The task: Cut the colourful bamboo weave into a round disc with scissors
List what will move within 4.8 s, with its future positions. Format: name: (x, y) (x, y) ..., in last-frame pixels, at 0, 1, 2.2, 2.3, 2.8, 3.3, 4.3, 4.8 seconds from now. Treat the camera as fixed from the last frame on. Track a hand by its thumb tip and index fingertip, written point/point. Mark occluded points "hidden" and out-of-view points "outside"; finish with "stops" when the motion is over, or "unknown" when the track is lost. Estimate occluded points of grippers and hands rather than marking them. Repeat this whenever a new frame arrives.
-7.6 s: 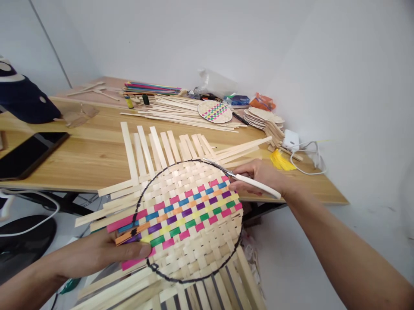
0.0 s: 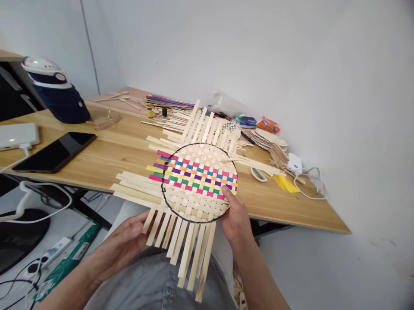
colourful bamboo weave with loose strip ends: (199, 182) (179, 184) (178, 188) (180, 189) (186, 194) (196, 197) (188, 191) (182, 192)
white-handled scissors: (256, 172) (258, 169) (270, 222) (272, 232) (260, 214) (258, 216) (280, 228) (257, 172)
left hand: (144, 225)/(164, 216) (154, 207)/(156, 212) (151, 210)/(152, 218) (154, 210)/(156, 217) (161, 217)/(162, 222) (169, 213)/(166, 232) (163, 208)/(159, 219) (160, 207)/(158, 219)
right hand: (220, 185)/(221, 179) (267, 177)/(265, 171) unknown

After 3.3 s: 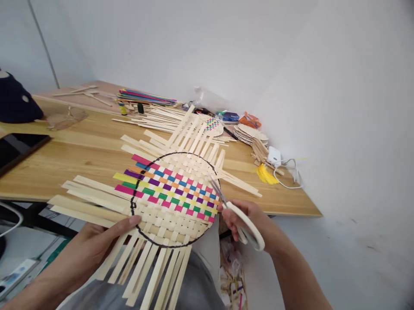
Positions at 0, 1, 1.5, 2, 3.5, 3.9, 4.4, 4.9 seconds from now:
colourful bamboo weave with loose strip ends: (176, 198) (167, 193) (162, 194) (170, 192) stops
white-handled scissors: (235, 213) (258, 222) (238, 167) (237, 165) (237, 165) (237, 165) (237, 166) (243, 173)
left hand: (141, 221)/(140, 241) (133, 215)/(130, 228) (133, 214)/(131, 227) (126, 218)/(104, 261) (196, 176)/(186, 164) (196, 176)/(186, 164) (190, 164)/(186, 155) unknown
right hand: (220, 210)/(221, 215) (247, 217)/(246, 206) (242, 169)/(238, 163) (199, 170)/(200, 163) (203, 168)/(195, 166) (202, 168)/(195, 164) (245, 172)/(243, 173) (247, 181)/(244, 173)

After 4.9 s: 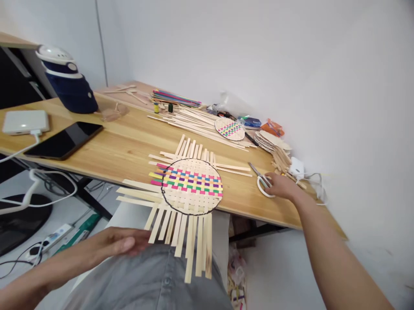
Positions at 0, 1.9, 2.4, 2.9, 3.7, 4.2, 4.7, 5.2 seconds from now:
colourful bamboo weave with loose strip ends: (191, 186) (185, 191) (175, 190) (172, 192) (168, 195) (170, 197) stops
white-handled scissors: (262, 180) (231, 230) (224, 248) (225, 245) (211, 245) (210, 230) (210, 227) (209, 226)
right hand: (265, 189)/(262, 180) (229, 224)/(220, 226) (216, 245)/(212, 239) (218, 242)/(214, 234) (201, 240)/(201, 231) (203, 225)/(200, 221) (203, 223)/(199, 225) (203, 220)/(201, 229)

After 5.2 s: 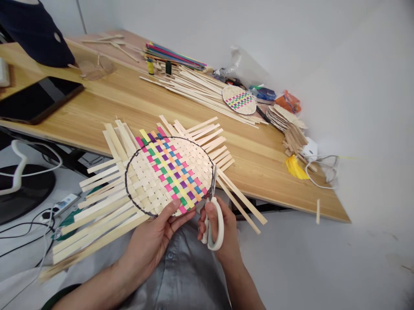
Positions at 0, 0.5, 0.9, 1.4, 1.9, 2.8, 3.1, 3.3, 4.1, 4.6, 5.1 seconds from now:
colourful bamboo weave with loose strip ends: (169, 177) (169, 177) (168, 177) (172, 180) (172, 181) (173, 183) (174, 185) (175, 185) stops
white-handled scissors: (213, 208) (213, 208) (215, 207) (218, 208) (219, 208) (219, 208) (220, 205) (221, 205) (224, 205) stops
left hand: (179, 200)/(177, 187) (179, 200)/(175, 185) (179, 201)/(176, 188) (180, 204)/(175, 189) (182, 204)/(181, 191) (186, 208)/(179, 191) (187, 211)/(178, 193) (187, 211)/(179, 193) (188, 215)/(187, 203) stops
right hand: (206, 200)/(202, 209) (204, 201)/(202, 207) (203, 200)/(205, 212) (208, 200)/(208, 216) (207, 198)/(208, 210) (208, 198)/(207, 210) (210, 195)/(209, 210) (209, 195)/(211, 210) (213, 195)/(213, 212) stops

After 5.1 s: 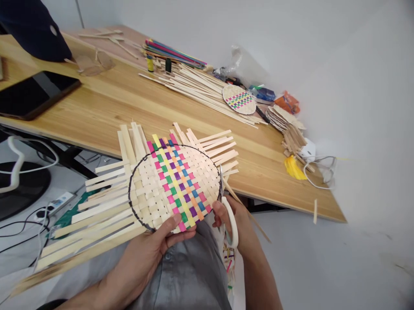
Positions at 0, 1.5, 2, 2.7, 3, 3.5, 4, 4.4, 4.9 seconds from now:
white-handled scissors: (225, 206) (227, 206) (227, 205) (229, 205) (228, 203) (228, 203) (228, 204) (247, 215) (250, 213)
left hand: (185, 216)/(184, 202) (182, 219)/(177, 200) (181, 221)/(174, 200) (179, 223)/(180, 209) (180, 223)/(179, 207) (178, 224)/(182, 221) (178, 226)/(178, 215) (178, 224)/(176, 207) (174, 219)/(171, 203)
right hand: (211, 199)/(214, 212) (213, 199)/(219, 215) (210, 199)/(221, 211) (213, 201)/(219, 212) (210, 201)/(221, 209) (211, 199)/(222, 210) (209, 204)/(219, 209) (230, 209)/(232, 215) (233, 207)/(235, 214)

